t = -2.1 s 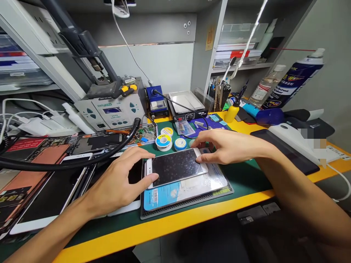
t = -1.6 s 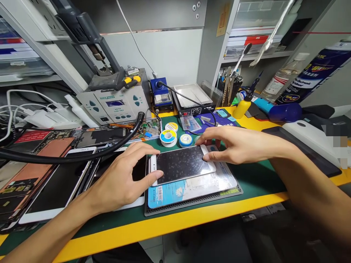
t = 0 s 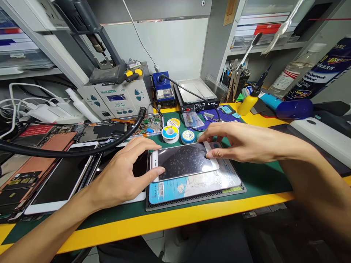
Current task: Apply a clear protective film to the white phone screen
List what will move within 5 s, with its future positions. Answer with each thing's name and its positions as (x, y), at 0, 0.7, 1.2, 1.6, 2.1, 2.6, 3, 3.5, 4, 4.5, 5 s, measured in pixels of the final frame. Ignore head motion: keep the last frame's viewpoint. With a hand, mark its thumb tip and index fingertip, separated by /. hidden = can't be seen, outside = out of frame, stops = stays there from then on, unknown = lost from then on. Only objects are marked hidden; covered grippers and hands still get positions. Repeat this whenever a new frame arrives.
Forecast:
clear protective film: (184, 161) (184, 161) (184, 161) (184, 160) (184, 160) (185, 159) (235, 59) (213, 76) (185, 87) (190, 86) (195, 87)
left hand: (161, 167)/(160, 151) (161, 168)/(160, 151) (161, 167)/(160, 150) (160, 167)/(160, 149) (161, 167)/(160, 149) (155, 167)/(158, 149) (126, 149)/(136, 135) (132, 151)/(135, 137) (136, 157)/(140, 148) (155, 180)/(158, 151) (156, 180)/(159, 148)
right hand: (209, 155)/(201, 143) (209, 155)/(201, 143) (209, 155)/(202, 143) (209, 154)/(201, 143) (209, 146)/(203, 143) (207, 144)/(207, 145) (262, 75)/(257, 77) (228, 72)/(222, 75) (189, 92)/(191, 87) (201, 76)/(203, 85) (225, 100)/(225, 109)

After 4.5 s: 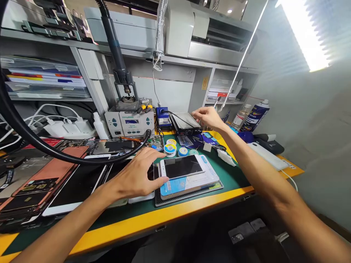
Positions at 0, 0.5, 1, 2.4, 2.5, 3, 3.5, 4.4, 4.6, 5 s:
white cleaning wipe: (226, 157) (226, 157) (226, 156) (183, 155) (172, 160) (185, 155) (168, 170) (175, 169) (199, 161) (185, 165)
right hand: (192, 115)/(192, 119) (205, 129)/(206, 134) (220, 145)/(221, 147) (184, 181)/(183, 161) (174, 187)/(174, 165) (189, 174)/(184, 160) (177, 197)/(171, 176) (183, 195)/(177, 175) (203, 183)/(197, 168) (192, 186)/(185, 170)

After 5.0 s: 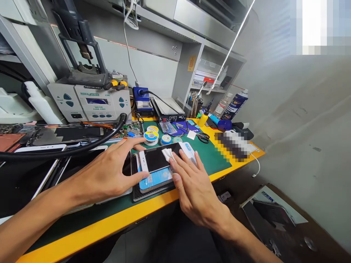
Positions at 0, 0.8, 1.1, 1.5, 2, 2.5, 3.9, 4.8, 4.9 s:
white cleaning wipe: (168, 154) (175, 150) (176, 140) (165, 140) (141, 148) (142, 159) (183, 150) (179, 145) (183, 144)
left hand: (148, 172)/(145, 139) (148, 172)/(146, 139) (147, 171)/(146, 138) (147, 171)/(145, 140) (133, 172)/(144, 139) (142, 170)/(146, 142) (148, 173)/(146, 142) stops
right hand: (176, 176)/(168, 160) (181, 171)/(174, 156) (176, 160)/(176, 144) (164, 159)/(166, 144) (131, 178)/(135, 155) (144, 193)/(141, 166) (183, 145)/(182, 139) (180, 164)/(178, 148) (182, 160)/(180, 145)

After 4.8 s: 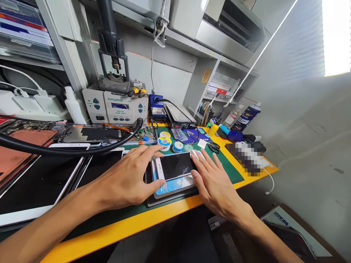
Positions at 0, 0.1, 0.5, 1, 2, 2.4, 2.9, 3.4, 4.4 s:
white cleaning wipe: (192, 153) (197, 152) (172, 157) (176, 153) (160, 156) (176, 149) (188, 152) (200, 152) (170, 169)
left hand: (163, 179)/(164, 147) (163, 179)/(164, 147) (163, 180)/(164, 148) (164, 179)/(164, 148) (155, 177)/(162, 146) (161, 178)/(163, 145) (165, 179)/(164, 147) (167, 178)/(164, 149) (167, 177)/(162, 149)
right hand: (194, 172)/(191, 155) (196, 168)/(193, 153) (176, 177)/(172, 158) (178, 173)/(175, 155) (160, 176)/(155, 155) (175, 168)/(172, 153) (189, 171)/(184, 153) (203, 166)/(196, 153) (169, 199)/(167, 171)

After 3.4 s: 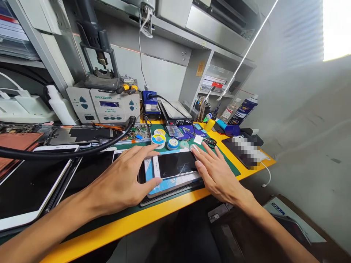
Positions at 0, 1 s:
white cleaning wipe: (194, 148) (162, 168)
right hand: (197, 163)/(191, 149) (160, 198)/(160, 170)

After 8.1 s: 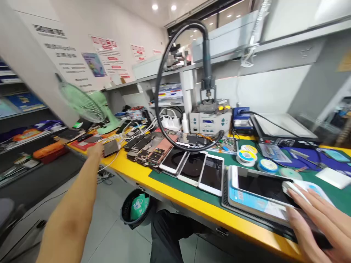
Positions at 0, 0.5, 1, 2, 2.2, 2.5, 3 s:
white cleaning wipe: hidden (298, 189) (296, 189) (238, 165) (250, 166) (291, 174) (289, 190)

